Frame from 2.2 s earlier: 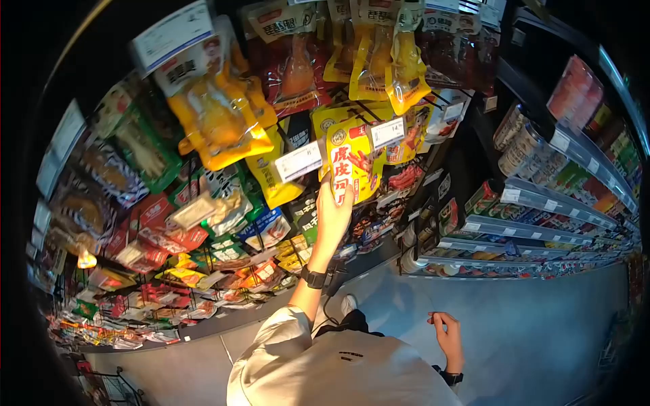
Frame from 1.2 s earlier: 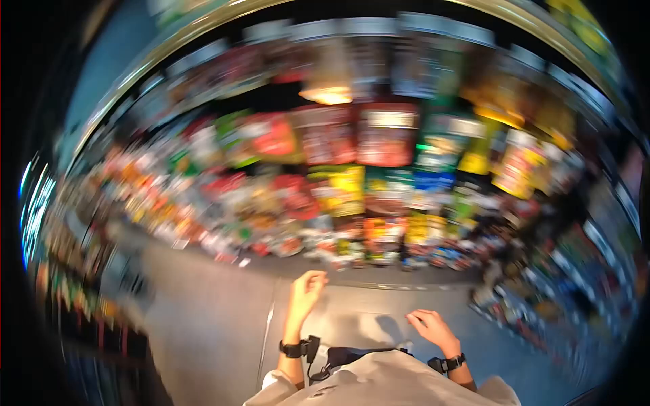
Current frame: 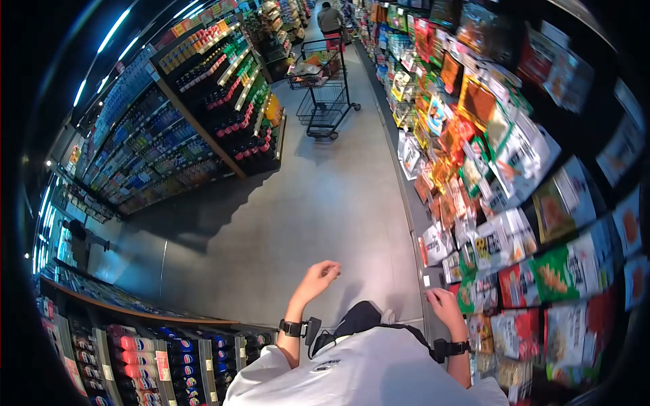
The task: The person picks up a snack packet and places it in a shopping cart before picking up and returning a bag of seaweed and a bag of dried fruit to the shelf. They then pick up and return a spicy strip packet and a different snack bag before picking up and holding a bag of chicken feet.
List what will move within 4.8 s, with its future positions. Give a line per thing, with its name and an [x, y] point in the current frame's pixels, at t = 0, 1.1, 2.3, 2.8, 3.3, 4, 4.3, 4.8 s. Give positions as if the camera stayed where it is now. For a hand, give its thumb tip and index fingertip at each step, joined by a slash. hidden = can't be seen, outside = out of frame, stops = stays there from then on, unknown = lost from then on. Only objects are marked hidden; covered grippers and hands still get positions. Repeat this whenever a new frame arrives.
white spicy strip packet: hidden hidden hidden hidden hidden [323, 63] [322, 76] [359, 108]
left hand: [338, 268]/[341, 266] [330, 89]/[331, 93] [294, 61]/[294, 64] [302, 58]/[302, 61] [314, 59]/[313, 62] [329, 64]/[319, 65] [331, 77]/[322, 82] [358, 97]/[361, 105]
right hand: [430, 293]/[428, 293] [384, 102]/[385, 105] [320, 54]/[319, 54] [315, 70]/[314, 69] [306, 61]/[303, 62] [321, 57]/[320, 58] [317, 72]/[318, 72] [291, 116]/[289, 119]

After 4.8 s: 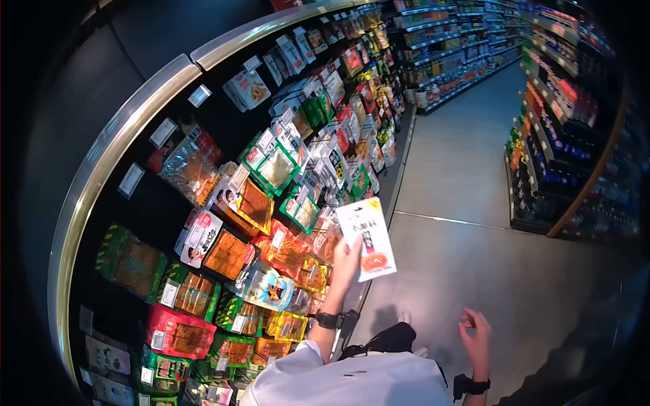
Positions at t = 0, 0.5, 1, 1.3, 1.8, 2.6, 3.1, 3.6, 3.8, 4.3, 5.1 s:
white spicy strip packet: [367, 239] [343, 149] [340, 100] [339, 74] [319, 60] [294, 57] [292, 58] [292, 58] [292, 58] hidden hidden
left hand: [359, 238]/[363, 235] [332, 150]/[338, 150] [342, 94]/[339, 96] [343, 62]/[323, 61] [326, 50]/[315, 47] [302, 48]/[290, 43] [317, 63]/[309, 60] [373, 73]/[360, 49] [411, 80]/[407, 46] [438, 125]/[428, 113] outside
right hand: [462, 325]/[466, 309] [453, 200]/[451, 193] [433, 142]/[430, 140] [434, 112]/[430, 110] [413, 102]/[410, 100] [381, 97]/[378, 97] [384, 98]/[381, 98] [382, 129]/[379, 131] [395, 156]/[393, 159] [405, 218]/[405, 223] [316, 392]/[316, 396]

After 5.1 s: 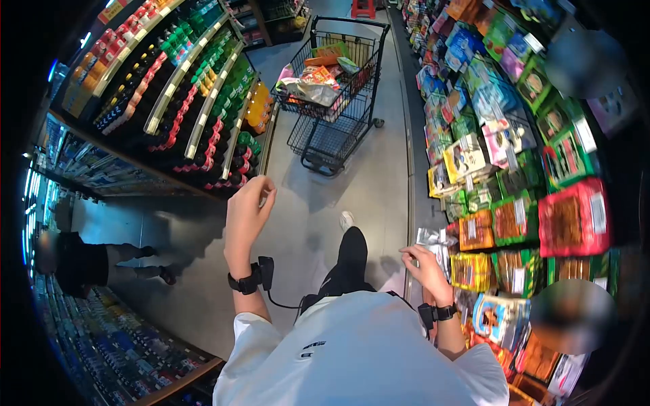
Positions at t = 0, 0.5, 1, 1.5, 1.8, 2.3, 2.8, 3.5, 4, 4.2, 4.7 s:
red chicken feet bag: hidden [333, 69] [333, 69] [333, 69] [333, 69] [333, 69] [333, 69] [335, 73] [334, 55] [326, 34] [316, 41]
cream and pink ZEK seaweed bag: [309, 92] [309, 92] [309, 92] [312, 87] [317, 83] [315, 64] [317, 52] [313, 54] [313, 49] [313, 47] hidden
left hand: [276, 193]/[272, 187] [290, 111]/[289, 113] [317, 116]/[317, 118] [326, 108]/[326, 107] [331, 102]/[330, 103] [323, 83]/[313, 88] [329, 68]/[325, 74] [330, 71]/[323, 77] [328, 65]/[317, 70] [322, 63]/[305, 69] [328, 59]/[317, 68]
right hand: [406, 259]/[403, 252] [377, 118]/[373, 115] [348, 60]/[347, 49] [348, 68]/[345, 66] [349, 56]/[339, 55] [352, 59]/[344, 62] [344, 73]/[343, 76] [335, 71]/[336, 72] [339, 50]/[335, 48] [335, 32]/[328, 29] [336, 31]/[324, 32]

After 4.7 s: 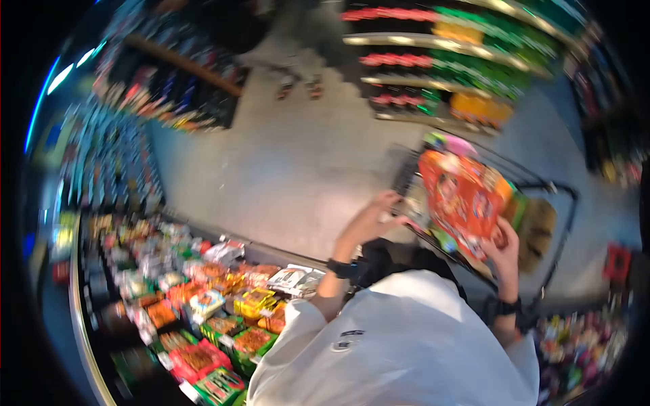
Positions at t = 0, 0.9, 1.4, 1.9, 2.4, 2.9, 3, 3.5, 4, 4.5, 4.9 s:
red chicken feet bag: [462, 201] [205, 213] [165, 185] [142, 181] [135, 174] [127, 167] [127, 167] [120, 174] [116, 186] [111, 191] [110, 200]
left hand: [405, 221]/[398, 200] [198, 223]/[193, 220] [166, 189]/[163, 187] [143, 182]/[143, 185] [136, 176]/[137, 177] [128, 170]/[128, 171] [127, 170]/[127, 171] [120, 177]/[121, 178] [116, 188]/[116, 188] [112, 191]/[113, 193] [112, 202]/[112, 203]
right hand: [480, 243]/[490, 218] [229, 196]/[228, 181] [169, 181]/[170, 180] [145, 178]/[146, 178] [135, 169]/[137, 169] [128, 165]/[129, 165] [129, 164]/[129, 165] [120, 170]/[121, 170] [118, 182]/[118, 183] [113, 188]/[113, 189] [112, 197]/[113, 199]

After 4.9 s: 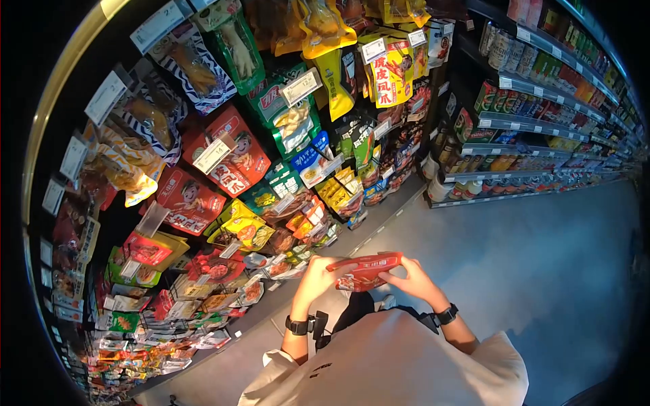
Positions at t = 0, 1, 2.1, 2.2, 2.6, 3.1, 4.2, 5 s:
red chicken feet bag: [363, 271] [256, 209] [201, 230] [201, 225] [200, 228] [200, 218] [191, 203] [191, 203]
left hand: [350, 266]/[353, 260] [236, 213]/[238, 211] [163, 234]/[168, 230] [160, 230]/[166, 226] [162, 230]/[165, 231] [165, 223]/[170, 226] [213, 266]/[206, 259] outside
right hand: [384, 271]/[381, 257] [345, 196]/[340, 197] [354, 191]/[350, 193] [353, 191]/[349, 194] [347, 195]/[342, 197] [340, 210]/[337, 210] [346, 240]/[343, 241] [218, 391]/[221, 391]

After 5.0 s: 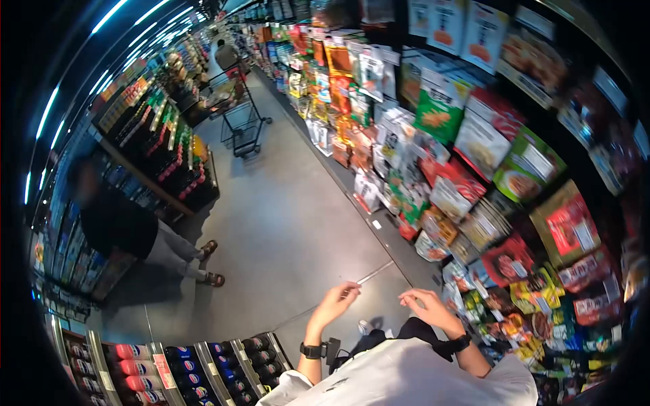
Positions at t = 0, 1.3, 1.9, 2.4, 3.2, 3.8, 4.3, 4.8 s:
cream and pink ZEK seaweed bag: hidden [218, 97] [218, 97] [219, 96] [221, 76] [225, 64] [231, 68] [249, 64]
left hand: [357, 291]/[360, 287] [243, 110]/[244, 113] [221, 85]/[222, 88] [212, 90]/[209, 99] [214, 73]/[214, 72] [217, 61]/[213, 62] [222, 65]/[221, 65] [236, 56]/[237, 56]
right hand: [408, 299]/[403, 297] [292, 112]/[292, 114] [279, 88]/[279, 90] [252, 73]/[252, 74] [222, 68]/[217, 67] [228, 57]/[228, 59] [231, 56]/[234, 57] [248, 54]/[254, 54]

